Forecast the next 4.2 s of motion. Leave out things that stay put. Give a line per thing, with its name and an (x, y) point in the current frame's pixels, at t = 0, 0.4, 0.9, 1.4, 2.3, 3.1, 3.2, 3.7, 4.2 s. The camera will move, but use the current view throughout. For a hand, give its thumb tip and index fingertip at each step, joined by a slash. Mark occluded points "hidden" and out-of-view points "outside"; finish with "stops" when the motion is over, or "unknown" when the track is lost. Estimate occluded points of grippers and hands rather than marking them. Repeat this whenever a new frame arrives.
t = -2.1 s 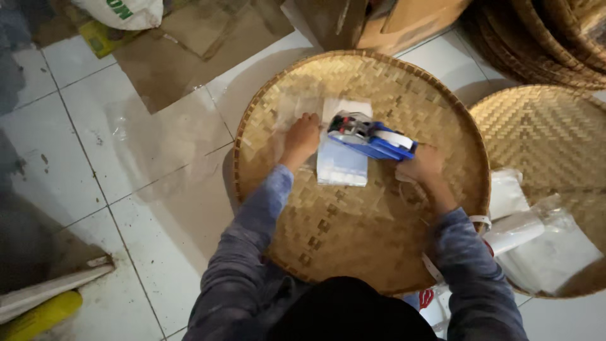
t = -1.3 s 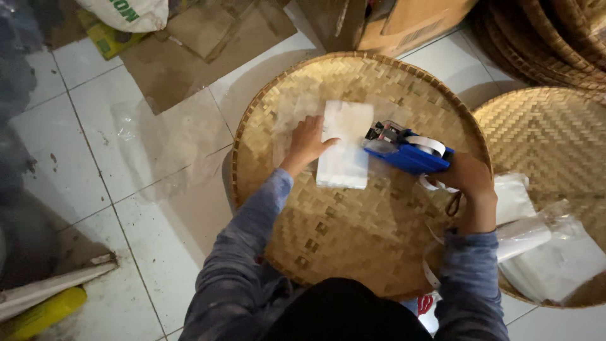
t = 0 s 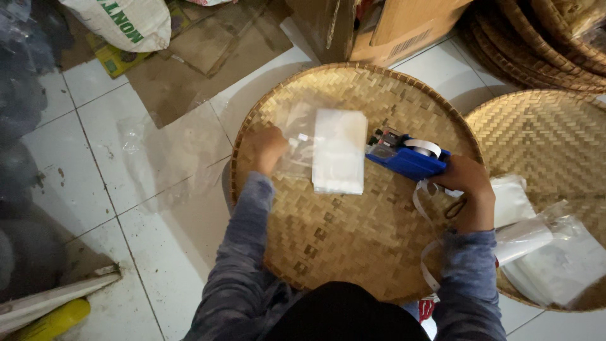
blue price label gun: (408, 156) (406, 155) (403, 154) (400, 152) (395, 149) stops
clear plastic bag: (301, 140) (292, 134) (314, 108) (314, 124) (306, 127) stops
left hand: (281, 134)/(278, 135) (275, 128)/(266, 128) (289, 120)/(274, 124) (290, 118)/(285, 119) (289, 113)/(287, 116) (297, 122)/(291, 112) (295, 120)/(290, 113) (299, 130)/(293, 115) (294, 120)/(287, 108)
right hand: (431, 183)/(442, 179) (429, 182)/(439, 175) (423, 180)/(435, 168) (420, 178)/(430, 168) (413, 174)/(424, 165) (413, 174)/(426, 165) (413, 173)/(425, 166) (413, 173)/(424, 160) (413, 173)/(422, 160)

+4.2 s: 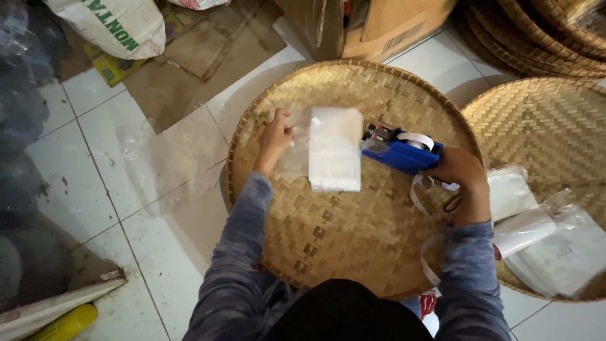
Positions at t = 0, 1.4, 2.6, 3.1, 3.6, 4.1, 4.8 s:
blue price label gun: (401, 149) (403, 147) (400, 148) (394, 145) (389, 129) (387, 133) (380, 143)
clear plastic bag: (312, 133) (316, 130) (290, 97) (299, 89) (303, 93) (307, 113) (322, 108)
left hand: (295, 127)/(287, 115) (301, 127)/(300, 120) (258, 100)/(257, 97) (283, 106)/(283, 100) (282, 101)/(279, 107) (315, 114)/(312, 116) (305, 110)/(303, 109)
right hand: (424, 176)/(433, 161) (424, 174)/(433, 158) (420, 174)/(429, 163) (415, 164)/(428, 155) (400, 152)/(422, 147) (397, 154)/(402, 137) (404, 161)/(407, 147)

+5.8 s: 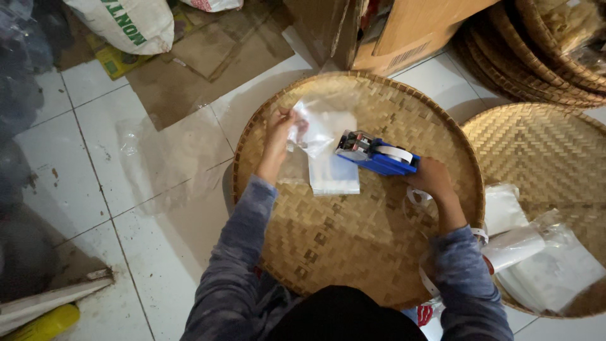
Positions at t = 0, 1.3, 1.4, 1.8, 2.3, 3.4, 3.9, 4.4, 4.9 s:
clear plastic bag: (324, 117) (316, 120) (315, 120) (316, 122) (317, 116) (311, 94) (317, 113) (320, 114) (308, 119)
left hand: (295, 107)/(296, 109) (316, 132)/(314, 133) (315, 129)/(312, 129) (306, 118)/(303, 115) (310, 121)/(308, 113) (304, 117)/(301, 114) (306, 118)/(301, 118) (307, 119)/(302, 119) (317, 131)/(314, 128)
right hand: (397, 174)/(407, 165) (385, 178)/(393, 163) stops

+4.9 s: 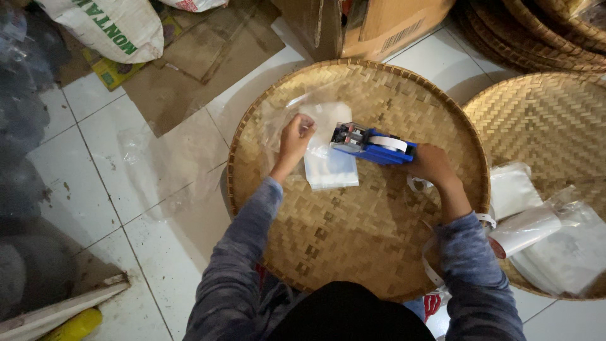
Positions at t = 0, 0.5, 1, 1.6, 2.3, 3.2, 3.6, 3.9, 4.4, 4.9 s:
blue price label gun: (375, 145) (377, 144) (402, 128) (383, 142) (394, 144) (389, 140) (384, 144) (382, 143) (377, 149) (366, 151)
clear plastic bag: (305, 114) (305, 117) (306, 120) (326, 107) (332, 113) (331, 108) (334, 106) (332, 101) (324, 96) (321, 85)
left hand: (316, 125)/(311, 123) (311, 123)/(309, 119) (317, 120)/(320, 111) (319, 118)/(333, 113) (319, 122)/(335, 117) (323, 128)/(334, 119) (329, 134)/(329, 125) (325, 128)/(317, 122) (312, 118)/(307, 112) (314, 122)/(303, 117)
right hand: (394, 167)/(402, 152) (394, 167)/(404, 152) (400, 152)/(410, 137) (397, 162)/(403, 150) (399, 165)/(401, 150) (400, 160)/(403, 149) (402, 162)/(400, 156) (398, 161)/(400, 153) (398, 171)/(399, 158) (395, 173)/(406, 131)

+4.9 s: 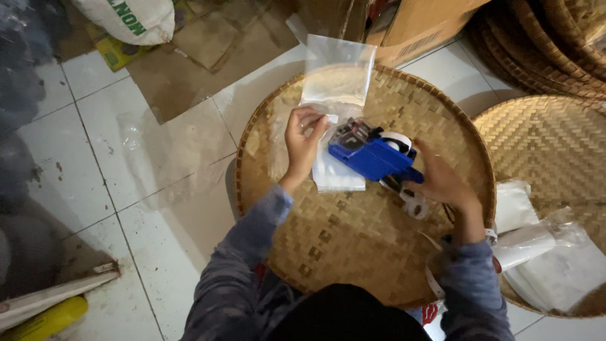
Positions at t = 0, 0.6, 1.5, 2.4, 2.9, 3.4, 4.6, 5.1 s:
blue price label gun: (375, 154) (394, 119) stops
clear plastic bag: (336, 81) (389, 114) (398, 136) (391, 138) (388, 132) (385, 133) (386, 134) (387, 146)
left hand: (325, 120)/(314, 113) (384, 130)/(373, 110) (368, 152)/(361, 136) (370, 155)/(369, 153) (364, 150)/(360, 146) (359, 148)/(355, 144) (366, 166)/(365, 166) (363, 151)/(360, 152)
right hand: (403, 180)/(418, 138) (392, 135)/(401, 125) (381, 157)/(384, 151) (383, 164)/(382, 156) (377, 167)/(376, 159) (375, 168)/(373, 159) (377, 158)/(392, 134) (387, 158)/(397, 144)

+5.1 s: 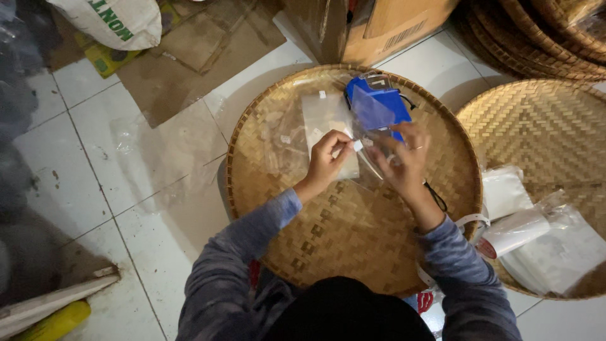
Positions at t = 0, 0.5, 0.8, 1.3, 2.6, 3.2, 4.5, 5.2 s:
clear plastic bag: (375, 137) (372, 143) (375, 147) (374, 147) (326, 129) (356, 136) (278, 122) (278, 122)
left hand: (352, 144)/(349, 144) (350, 142)/(357, 139) (358, 149)/(363, 145) (364, 154)/(361, 150) (323, 118)/(321, 116) (351, 147)/(349, 144) (332, 143)/(311, 120) (330, 150)/(312, 138)
right hand: (376, 149)/(383, 135) (368, 156)/(368, 147) (371, 148)/(373, 142) (371, 148)/(372, 143) (374, 144)/(377, 138) (366, 148)/(371, 144) (325, 123)/(331, 125) (331, 125)/(357, 116)

